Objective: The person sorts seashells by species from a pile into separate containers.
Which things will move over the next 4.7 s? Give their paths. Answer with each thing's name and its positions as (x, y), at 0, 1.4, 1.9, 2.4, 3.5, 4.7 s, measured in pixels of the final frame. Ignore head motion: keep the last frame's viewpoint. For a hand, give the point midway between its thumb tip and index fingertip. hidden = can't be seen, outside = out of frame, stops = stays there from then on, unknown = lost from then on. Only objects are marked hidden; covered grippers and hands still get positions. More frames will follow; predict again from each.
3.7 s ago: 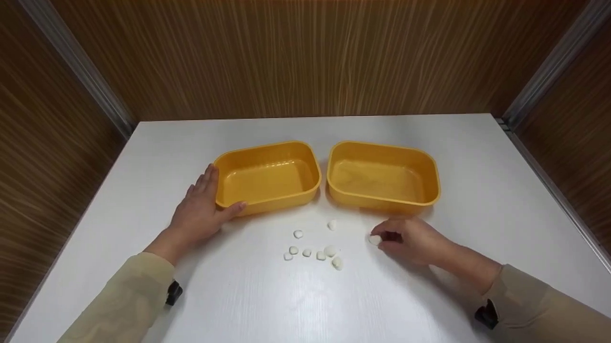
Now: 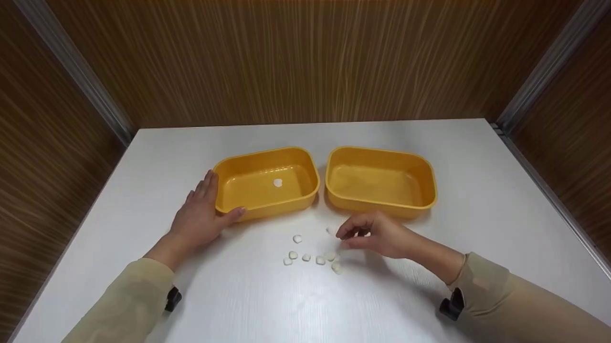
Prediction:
small white seashell: (336, 268) (338, 270) (340, 266) (336, 263) (337, 267) (316, 210)
right hand: (345, 241) (343, 268) (345, 267) (343, 262) (345, 266) (321, 212)

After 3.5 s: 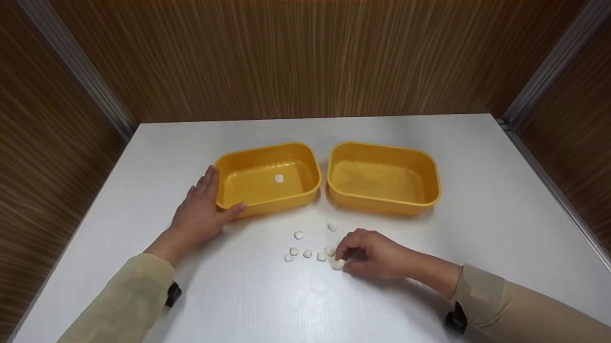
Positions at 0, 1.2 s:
small white seashell: (338, 264) (317, 207)
right hand: (347, 263) (323, 208)

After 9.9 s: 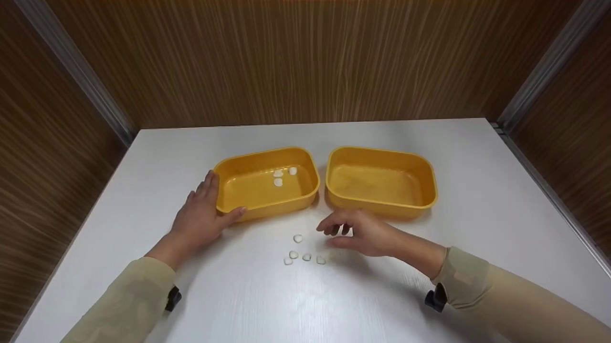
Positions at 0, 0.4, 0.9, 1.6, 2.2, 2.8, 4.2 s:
small white seashell: (329, 253) (329, 253) (329, 253) (329, 253) (330, 254) (331, 254) (309, 182)
right hand: (328, 235) (336, 247) (335, 251) (334, 254) (334, 254) (336, 254) (314, 183)

